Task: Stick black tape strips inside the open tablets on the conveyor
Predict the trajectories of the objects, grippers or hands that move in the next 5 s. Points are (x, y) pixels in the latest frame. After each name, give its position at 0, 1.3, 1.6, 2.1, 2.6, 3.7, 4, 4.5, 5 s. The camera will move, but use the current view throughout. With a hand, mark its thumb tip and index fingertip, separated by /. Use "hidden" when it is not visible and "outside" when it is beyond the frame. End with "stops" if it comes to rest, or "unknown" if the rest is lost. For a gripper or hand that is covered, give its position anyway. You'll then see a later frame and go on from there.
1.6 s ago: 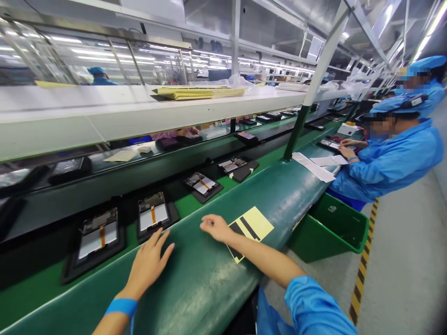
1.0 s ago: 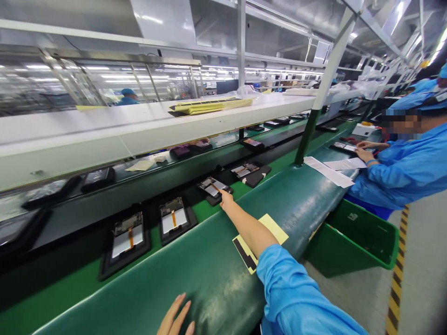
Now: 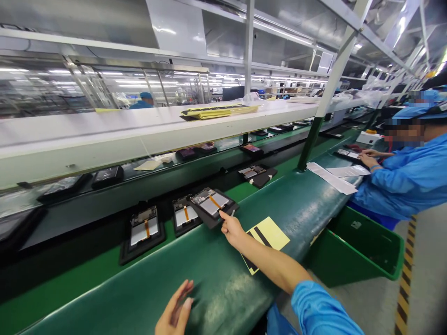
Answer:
open tablet on black foam tray: (212, 205) (179, 313) (180, 313) (171, 324) (172, 321) (176, 318) stops
small black pick tool: hidden (221, 268) (227, 274) (200, 289) (182, 315) hidden hidden hidden hidden
left hand: (189, 292)/(191, 277) (147, 312)/(149, 295) outside/(145, 329) (162, 332)/(166, 326) outside/(162, 332) outside/(160, 334) (156, 334)/(163, 334) outside outside
right hand: (219, 210)/(224, 217) (216, 273)/(212, 260) (220, 280)/(218, 271) (193, 296)/(190, 292) (177, 320)/(171, 320) (182, 313)/(179, 317) (173, 324)/(170, 327) (174, 320)/(173, 325) (172, 326)/(173, 331)

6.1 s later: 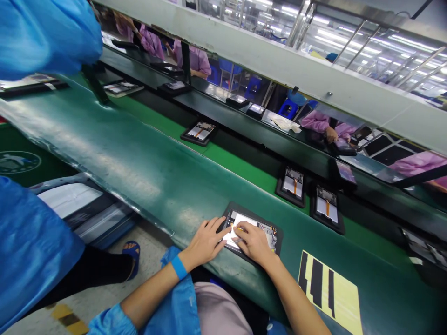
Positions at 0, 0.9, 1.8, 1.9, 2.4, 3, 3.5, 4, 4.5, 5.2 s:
small black tape strip: hidden hidden hidden hidden hidden hidden hidden hidden (304, 284) (242, 237)
small black pick tool: hidden hidden (237, 220) (237, 220) (260, 226) hidden hidden hidden hidden hidden
left hand: (224, 239)/(232, 228) (228, 244)/(234, 228) (232, 249)/(235, 227) (232, 249)/(235, 228) (231, 246)/(235, 227) (285, 298)/(293, 277) (294, 308)/(304, 286) (294, 308)/(304, 286) (294, 307)/(304, 287) (247, 279)/(248, 277)
right hand: (235, 237)/(232, 230) (240, 233)/(233, 234) (233, 222)/(234, 224) (233, 222)/(234, 224) (253, 226)/(254, 227) (316, 277)/(311, 277) (312, 283)/(304, 280) (310, 278)/(308, 283) (318, 282)/(315, 284) (246, 236)/(244, 237)

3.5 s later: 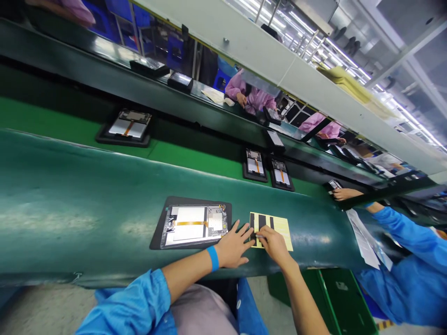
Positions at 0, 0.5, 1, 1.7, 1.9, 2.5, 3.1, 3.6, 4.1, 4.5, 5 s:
open tablet on black foam tray: (193, 223) (193, 223) (193, 223) (193, 223) (195, 225) (193, 224) (194, 223) (225, 162) (241, 159) stops
open tablet on black foam tray: (255, 164) (255, 164) (255, 164) (255, 164) (255, 164) (255, 164) (255, 164) (255, 164) (279, 168) (275, 168) (249, 194)
small black tape strip: hidden hidden (255, 239) (187, 232) (174, 229) (175, 223) (174, 222) hidden hidden hidden hidden
small black pick tool: hidden hidden hidden hidden hidden hidden hidden hidden (270, 182) (256, 190) (220, 209)
left hand: (250, 262)/(255, 241) (250, 262)/(255, 241) (250, 262)/(255, 242) (200, 270)/(202, 267) (167, 258)/(173, 255) (171, 247)/(176, 226) (161, 237)/(163, 219) (153, 246)/(158, 226) (152, 246)/(157, 227) stops
right hand: (260, 236)/(255, 236) (258, 233)/(258, 237) (264, 233)/(262, 235) (193, 229)/(191, 230) (178, 230)/(177, 231) (178, 222)/(177, 223) (187, 257)/(182, 241) (220, 177)/(221, 171) (267, 181)/(271, 180) (268, 179)/(268, 181) (214, 212)/(213, 207)

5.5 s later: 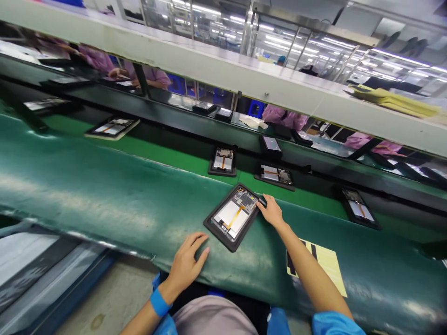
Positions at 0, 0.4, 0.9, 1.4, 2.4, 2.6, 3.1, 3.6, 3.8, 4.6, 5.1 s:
open tablet on black foam tray: (234, 217) (224, 231) (218, 238) stops
small black pick tool: (262, 200) (258, 228) (237, 244) hidden hidden hidden hidden hidden hidden hidden hidden
left hand: (205, 248)/(208, 238) (205, 229)/(206, 222) (186, 229)/(188, 230) (193, 238)/(192, 241) (196, 253)/(203, 237) (196, 254)/(203, 238) (197, 252)/(202, 236) (198, 253)/(201, 237) stops
right hand: (258, 202)/(260, 195) (253, 228)/(253, 222) (234, 244)/(229, 240) (206, 253)/(206, 237) (206, 254)/(204, 238) (206, 255)/(204, 239) (205, 254)/(204, 239) (204, 256)/(204, 240) (205, 256)/(204, 240) (210, 247)/(203, 240) (209, 246)/(203, 240)

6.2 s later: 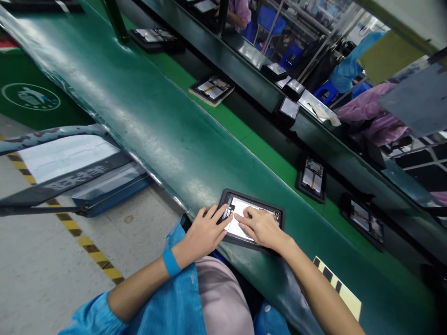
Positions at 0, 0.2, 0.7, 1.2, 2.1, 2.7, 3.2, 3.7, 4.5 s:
open tablet on black foam tray: (251, 221) (250, 221) (250, 220) (249, 221) (262, 222) stops
small black tape strip: hidden hidden hidden hidden hidden (307, 287) (305, 280) (307, 281) (304, 263)
left hand: (226, 229)/(235, 215) (227, 230)/(236, 214) (227, 230)/(234, 216) (226, 236)/(233, 216) (274, 270)/(279, 253) (298, 312)/(310, 293) (298, 310)/(309, 293) (295, 303)/(306, 290) (282, 303)/(291, 292)
right hand: (241, 224)/(234, 215) (242, 223)/(234, 216) (236, 212)/(235, 213) (257, 211)/(254, 213) (317, 290)/(308, 284) (315, 292)/(308, 286) (311, 284)/(309, 285) (309, 282)/(310, 284) (307, 264)/(302, 265)

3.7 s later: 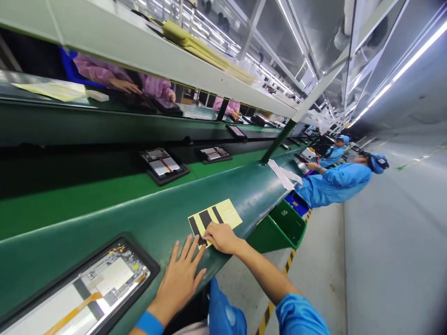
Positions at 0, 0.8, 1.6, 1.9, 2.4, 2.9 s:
open tablet on black foam tray: (73, 302) (73, 302) (72, 323) (75, 319) (72, 322) (74, 318)
small black tape strip: (203, 239) (167, 258) outside outside outside outside
left hand: (206, 267)/(206, 246) (181, 309)/(184, 284) outside outside outside outside
right hand: (204, 238)/(205, 237) (167, 256)/(169, 260) outside outside outside outside

